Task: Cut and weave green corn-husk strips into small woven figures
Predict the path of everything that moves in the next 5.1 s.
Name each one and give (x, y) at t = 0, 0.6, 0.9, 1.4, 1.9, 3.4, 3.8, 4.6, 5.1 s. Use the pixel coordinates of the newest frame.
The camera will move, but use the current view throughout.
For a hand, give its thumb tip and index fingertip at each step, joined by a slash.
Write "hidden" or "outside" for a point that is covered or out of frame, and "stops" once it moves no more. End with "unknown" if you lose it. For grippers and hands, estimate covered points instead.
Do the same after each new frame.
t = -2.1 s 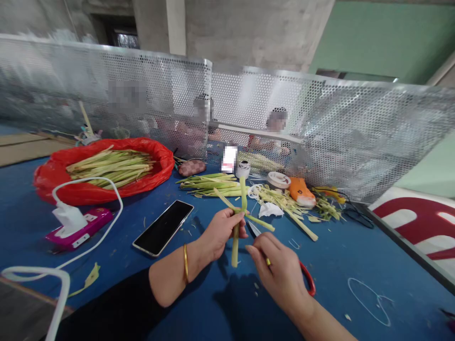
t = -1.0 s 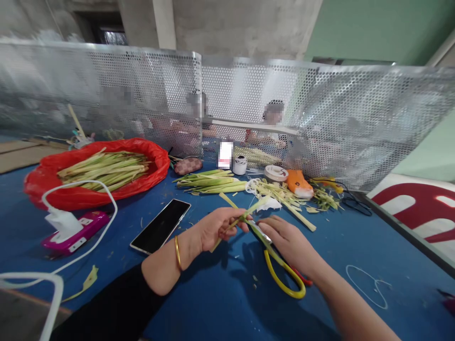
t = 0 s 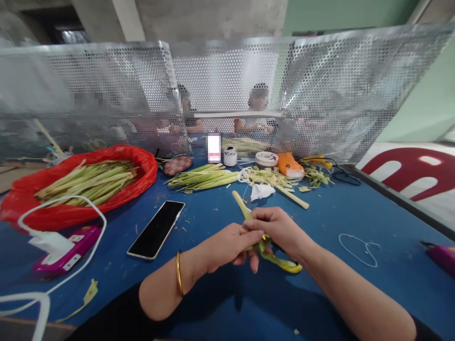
woven green corn-husk strips: (257, 237) (259, 244) (246, 209) (242, 207) (241, 206) (237, 209) (239, 208) (238, 208) (241, 212)
left hand: (267, 230)/(269, 255) (277, 253)/(266, 286) (250, 210)/(259, 214) (251, 212)/(257, 212) (248, 211)/(254, 213) (244, 208)/(241, 208) (242, 203)/(243, 207) (243, 207)/(241, 206) (241, 199)/(246, 213)
right hand: (242, 222)/(251, 233) (246, 216)/(258, 229) (270, 200)/(269, 209) (242, 228)/(252, 242) (239, 233)/(250, 244) (239, 236)/(243, 250) (238, 236)/(242, 249) (246, 225)/(257, 240) (255, 203)/(252, 212)

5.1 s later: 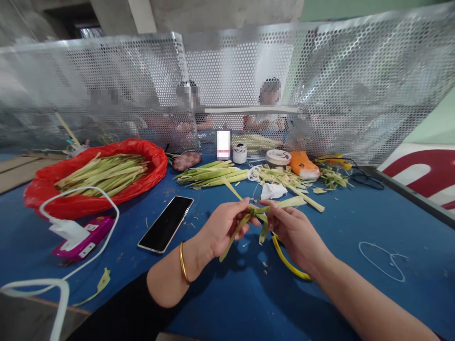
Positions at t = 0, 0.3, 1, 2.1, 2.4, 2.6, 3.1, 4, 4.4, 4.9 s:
woven green corn-husk strips: (253, 211) (259, 223) (266, 240) (259, 226) (250, 210) (250, 209) (250, 208) (250, 208) (250, 207) (246, 210)
left hand: (254, 197)/(258, 212) (267, 224)/(262, 226) (272, 240)/(265, 255) (262, 210)/(270, 230) (256, 204)/(259, 213) (254, 209)/(256, 211) (253, 205)/(255, 210) (258, 210)/(257, 208) (253, 209)/(254, 208) (249, 206)/(249, 211)
right hand: (269, 202)/(264, 211) (267, 206)/(267, 212) (260, 222)/(260, 230) (284, 198)/(280, 205) (258, 218)/(263, 227) (260, 220)/(271, 236) (260, 212)/(259, 222) (245, 232)/(248, 242) (251, 231)/(258, 248) (256, 225)/(265, 241)

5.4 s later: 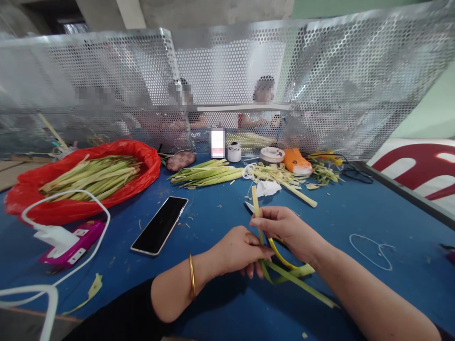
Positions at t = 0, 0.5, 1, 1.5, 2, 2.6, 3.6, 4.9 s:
woven green corn-husk strips: (263, 252) (263, 248) (246, 222) (235, 210) (242, 216) (251, 215) (255, 216) (250, 211)
left hand: (275, 251)/(268, 265) (275, 234)/(271, 258) (251, 213)/(252, 229) (233, 201)/(241, 206) (246, 206)/(252, 215) (248, 209)/(255, 211) (259, 224)/(263, 226) (255, 219)/(246, 214)
right hand: (250, 221)/(257, 228) (253, 214)/(261, 223) (253, 232)/(251, 233) (249, 232)/(249, 241) (247, 237)/(239, 241) (256, 207)/(259, 212) (264, 208)/(262, 217) (268, 197)/(262, 202)

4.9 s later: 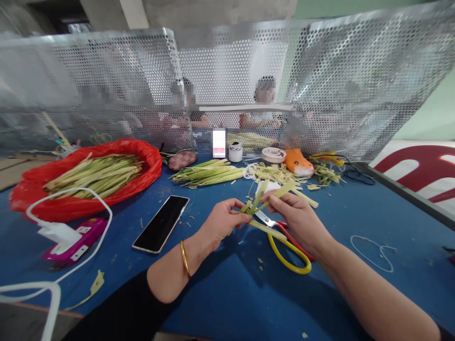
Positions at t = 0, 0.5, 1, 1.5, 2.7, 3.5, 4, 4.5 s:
woven green corn-husk strips: (250, 210) (253, 211) (252, 210) (255, 213) (254, 212) (255, 214) (254, 217) (263, 230)
left hand: (255, 218)/(247, 214) (256, 217)/(252, 212) (254, 215)/(251, 213) (258, 222)/(256, 219) (258, 221)/(255, 218) (260, 224)/(260, 218) (254, 221)/(259, 216) (258, 233)/(263, 232)
right hand: (269, 196)/(263, 201) (265, 198)/(260, 213) (265, 198)/(258, 200) (275, 196)/(265, 185) (264, 203)/(259, 206) (259, 210)/(257, 196) (258, 209)/(252, 209) (259, 212)/(261, 216)

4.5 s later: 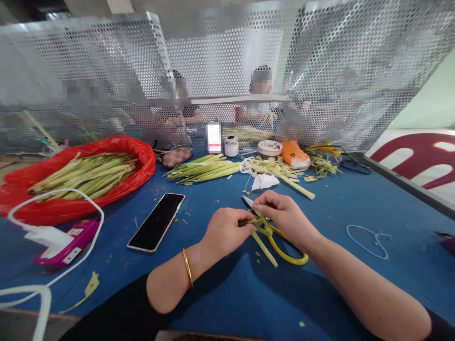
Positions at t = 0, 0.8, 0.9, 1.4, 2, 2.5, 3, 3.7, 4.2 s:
woven green corn-husk strips: (259, 224) (261, 229) (260, 229) (257, 220) (240, 196) (244, 198) (236, 198) (241, 199) (236, 199)
left hand: (254, 228)/(260, 226) (266, 240)/(263, 245) (267, 237)/(263, 241) (266, 226)/(259, 233) (247, 198)/(246, 202) (253, 209)/(257, 205) (243, 199)/(243, 199) (250, 203)/(248, 201) (241, 199)/(241, 197)
right hand: (255, 207)/(257, 210) (262, 193)/(261, 193) (267, 190)/(262, 183) (265, 193)/(264, 193) (272, 188)/(271, 189) (240, 218)/(241, 229) (234, 239)/(243, 254) (256, 206)/(256, 211) (251, 218)/(256, 235)

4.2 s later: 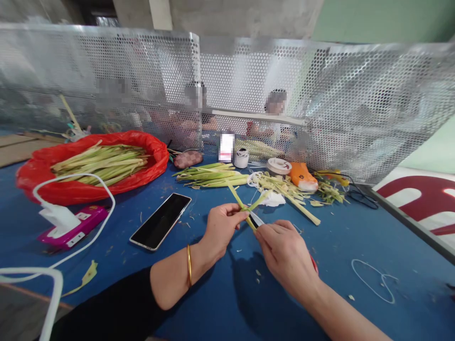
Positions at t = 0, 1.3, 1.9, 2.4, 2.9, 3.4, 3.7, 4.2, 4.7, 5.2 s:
woven green corn-husk strips: (246, 211) (256, 227) (264, 223) (259, 224) (260, 227) (244, 188) (244, 193) (240, 192) (241, 194) (241, 198)
left hand: (251, 212)/(250, 210) (264, 235)/(260, 237) (271, 211)/(268, 227) (271, 222)/(265, 237) (275, 224)/(268, 243) (248, 191)/(252, 189) (250, 195)/(254, 196) (246, 194)/(249, 192) (252, 198)/(249, 197) (246, 198)/(245, 197)
right hand: (259, 232)/(262, 251) (270, 214)/(268, 219) (265, 201)/(266, 216) (251, 198)/(251, 209) (253, 198)/(249, 208) (239, 209)/(235, 208) (236, 213)/(238, 226) (235, 219)/(238, 233) (250, 206)/(253, 221) (249, 211)/(254, 229)

